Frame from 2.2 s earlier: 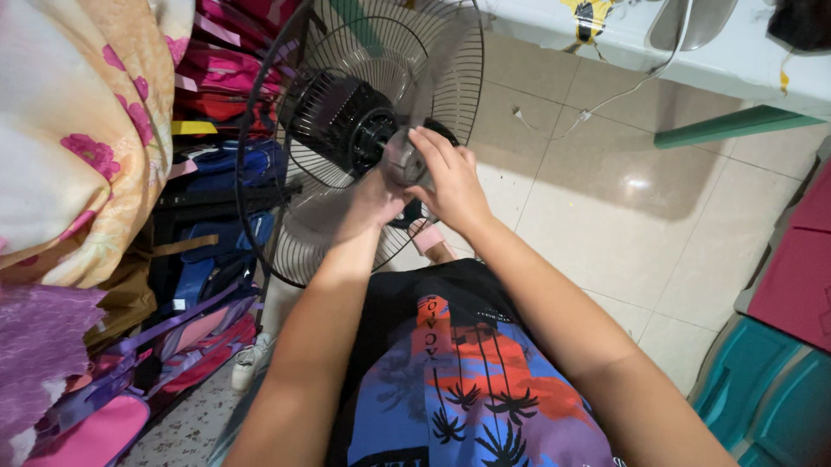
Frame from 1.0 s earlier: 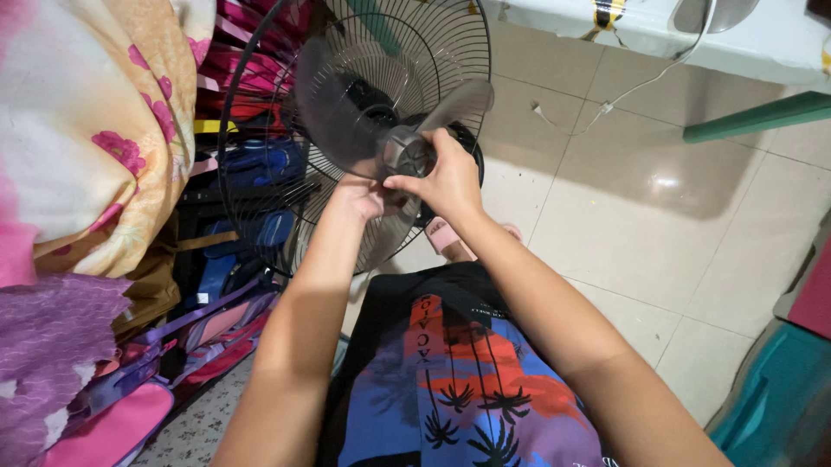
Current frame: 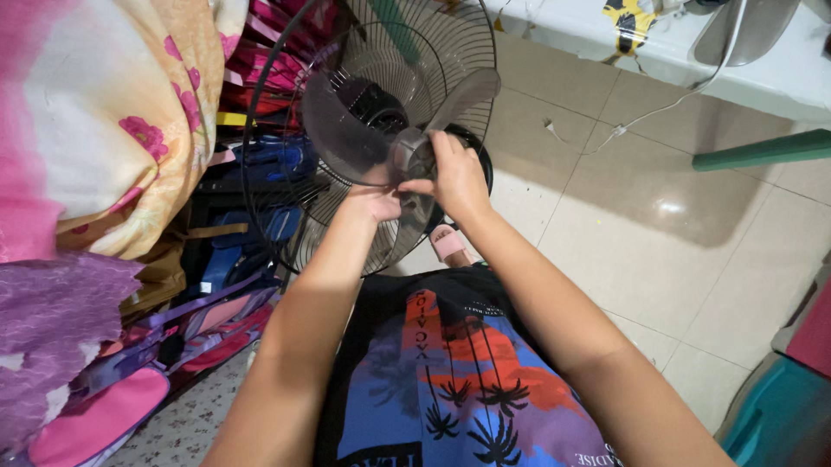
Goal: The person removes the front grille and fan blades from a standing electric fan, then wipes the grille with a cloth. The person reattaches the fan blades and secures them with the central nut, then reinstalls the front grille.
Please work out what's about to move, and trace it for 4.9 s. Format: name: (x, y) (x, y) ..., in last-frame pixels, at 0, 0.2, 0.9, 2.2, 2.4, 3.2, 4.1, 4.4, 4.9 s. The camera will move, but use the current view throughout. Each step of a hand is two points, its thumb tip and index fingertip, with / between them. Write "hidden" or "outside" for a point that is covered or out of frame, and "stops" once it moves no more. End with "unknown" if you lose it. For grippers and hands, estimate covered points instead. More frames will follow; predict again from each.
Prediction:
translucent gray fan blade: (410, 154) (409, 153) (386, 187) (340, 169) stops
round black blade nut: hidden (687, 32) (687, 32) (687, 32) (687, 32) (687, 32) outside outside outside
black cloth: (814, 68) (814, 68) (814, 68) (814, 68) (814, 68) (803, 27) (774, 17) (795, 20) (781, 29)
black standing fan with rear grille: (379, 117) (378, 118) (349, 152) (343, 140) stops
left hand: (405, 142)/(414, 147) (395, 147)/(405, 150) (306, 45)/(268, 45) (450, 182)/(452, 178) (482, 173)/(477, 173) (683, 73)/(683, 106) (613, 25)/(617, 7) (607, 22)/(609, 12) (650, 32)/(652, 36)
right hand: (402, 189)/(428, 135) (397, 188)/(428, 134) (375, 203)/(389, 128) (461, 180)/(483, 129) (497, 175)/(508, 136) (727, 87)/(750, 30) (747, 51)/(765, 28) (700, 66)/(723, 32) (778, 52)/(768, 20)

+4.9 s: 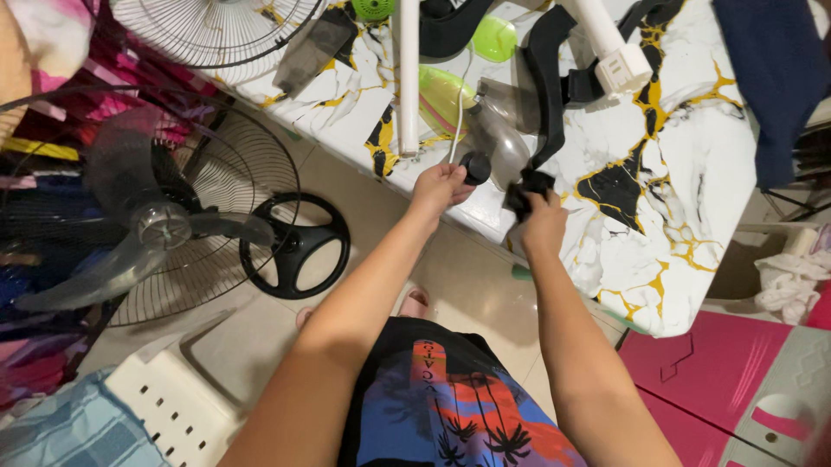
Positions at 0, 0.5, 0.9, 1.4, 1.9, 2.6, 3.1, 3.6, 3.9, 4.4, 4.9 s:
translucent gray fan blade: (162, 224) (162, 224) (162, 224) (162, 224) (162, 224) (162, 224) (192, 260) (199, 256) (184, 254) (173, 241) (165, 243)
round black blade nut: (474, 169) (501, 184) (493, 190) (502, 223) (276, 304) (1, 409) outside (41, 376) outside outside outside
black cloth: (527, 192) (509, 170) (507, 178) (540, 192) (499, 247) stops
black standing fan with rear grille: (164, 197) (164, 197) (164, 197) (164, 197) (164, 197) (164, 197) (137, 232) (144, 228) (125, 222) (122, 210) (115, 211)
left hand: (461, 171)/(464, 173) (491, 193)/(487, 183) (478, 189)/(474, 180) (481, 202)/(478, 192) (374, 210)/(367, 203) (220, 272)/(246, 279) (203, 274)/(181, 244) (207, 271)/(181, 249) (196, 269)/(169, 246) (191, 261)/(162, 237) (185, 263)/(155, 242)
right hand: (532, 204)/(526, 183) (517, 163)/(519, 165) (512, 177)/(524, 163) (532, 194)/(544, 178) (375, 215)/(391, 190) (228, 292)/(240, 268) (223, 287)/(229, 266) (234, 261)/(246, 249) (229, 270)/(242, 245) (209, 256)/(230, 242) (204, 257)/(227, 245)

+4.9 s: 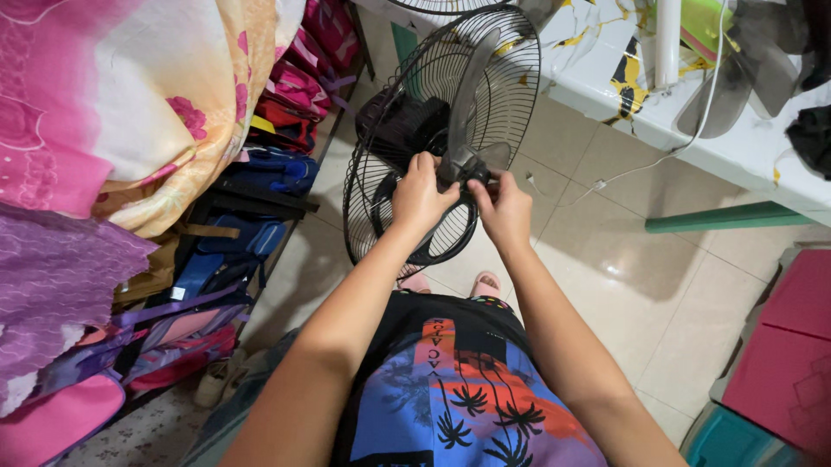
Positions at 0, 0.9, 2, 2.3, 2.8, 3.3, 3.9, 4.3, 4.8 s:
right hand: (471, 183)/(489, 173) (473, 184)/(495, 172) (488, 170)/(484, 180) (474, 190)/(487, 168) stops

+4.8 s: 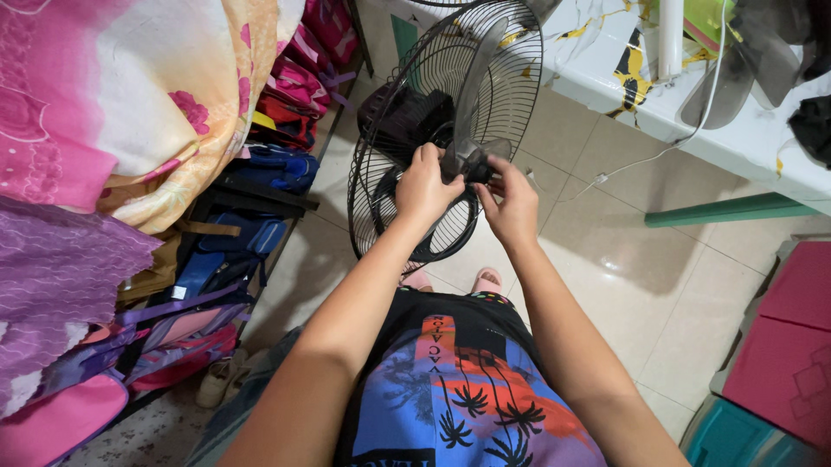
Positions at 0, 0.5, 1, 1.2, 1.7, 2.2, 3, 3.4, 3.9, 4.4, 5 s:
round black blade nut: (479, 170) (480, 170) (479, 170) (480, 172) (495, 179) (479, 170) stops
right hand: (475, 187)/(492, 159) (474, 186)/(496, 161) (470, 187)/(491, 165) (472, 188)/(493, 167) (491, 192)/(505, 170) (474, 184)/(495, 161) (491, 160)/(479, 200) (493, 162)/(481, 195) (467, 197)/(491, 166) (471, 176)/(488, 171) (473, 180)/(490, 167)

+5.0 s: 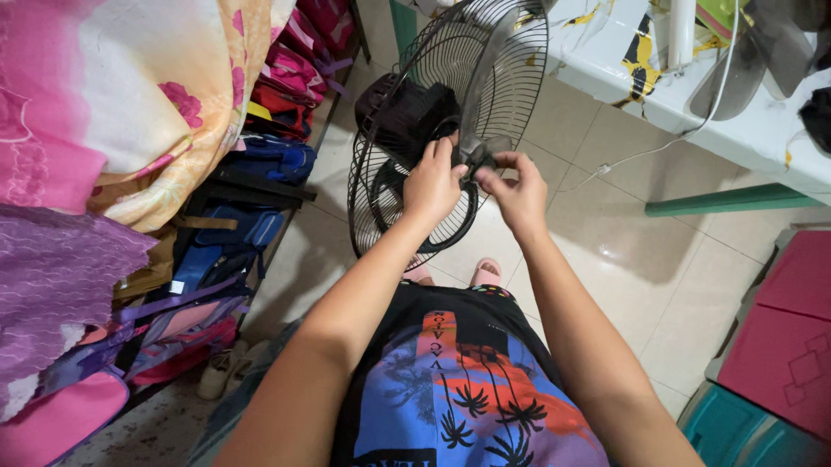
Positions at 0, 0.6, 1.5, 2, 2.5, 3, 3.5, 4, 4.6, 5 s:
round black blade nut: (483, 165) (480, 165) (476, 169) (477, 170) (474, 169) (479, 169) (477, 171) (481, 172) (484, 193) (499, 189)
left hand: (465, 168)/(451, 147) (462, 169)/(449, 147) (458, 170)/(449, 147) (461, 169)/(449, 146) (460, 170)/(449, 147) (471, 186)/(455, 136) (463, 173)/(452, 144) stops
right hand: (477, 173)/(495, 160) (485, 157)/(500, 156) (474, 189)/(484, 166) (486, 158)/(488, 169) (480, 164)/(484, 183) (499, 157)/(480, 191) (468, 183)/(489, 167) (491, 172)/(504, 165) (492, 172)/(491, 181) (496, 184)/(497, 175)

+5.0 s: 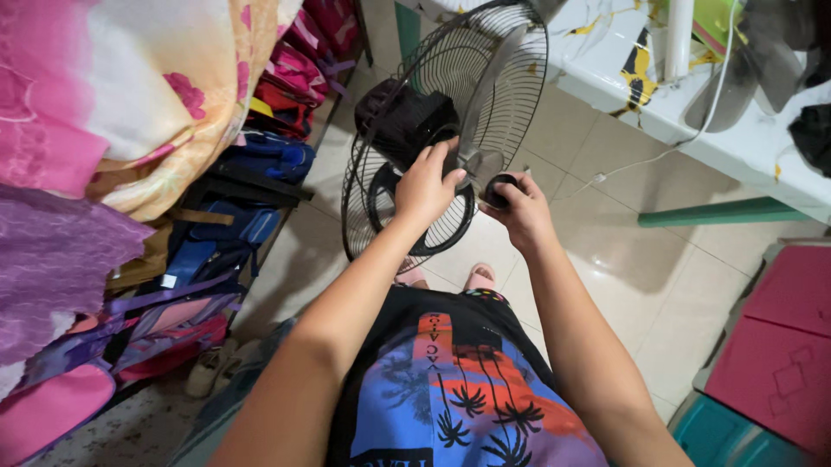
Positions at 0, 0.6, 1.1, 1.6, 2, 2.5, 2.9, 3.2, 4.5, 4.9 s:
round black blade nut: (501, 191) (510, 199) (504, 191) (502, 193) (497, 190) (490, 174) (507, 184) (529, 192) (523, 201) (508, 178)
left hand: (462, 172)/(453, 143) (459, 175)/(444, 142) (458, 178)/(445, 145) (459, 177)/(446, 144) (460, 176)/(450, 148) (468, 175)/(461, 142) (469, 177)/(437, 134) (508, 177)/(521, 165) (508, 186)/(525, 180) (444, 171)/(451, 155)
right hand: (498, 186)/(499, 177) (523, 220)/(499, 169) (512, 213)/(499, 163) (512, 214)/(493, 165) (502, 213)/(495, 168) (484, 193)/(501, 161) (517, 207)/(512, 173) (553, 215)/(520, 176) (542, 222)/(521, 176) (502, 193)/(516, 164)

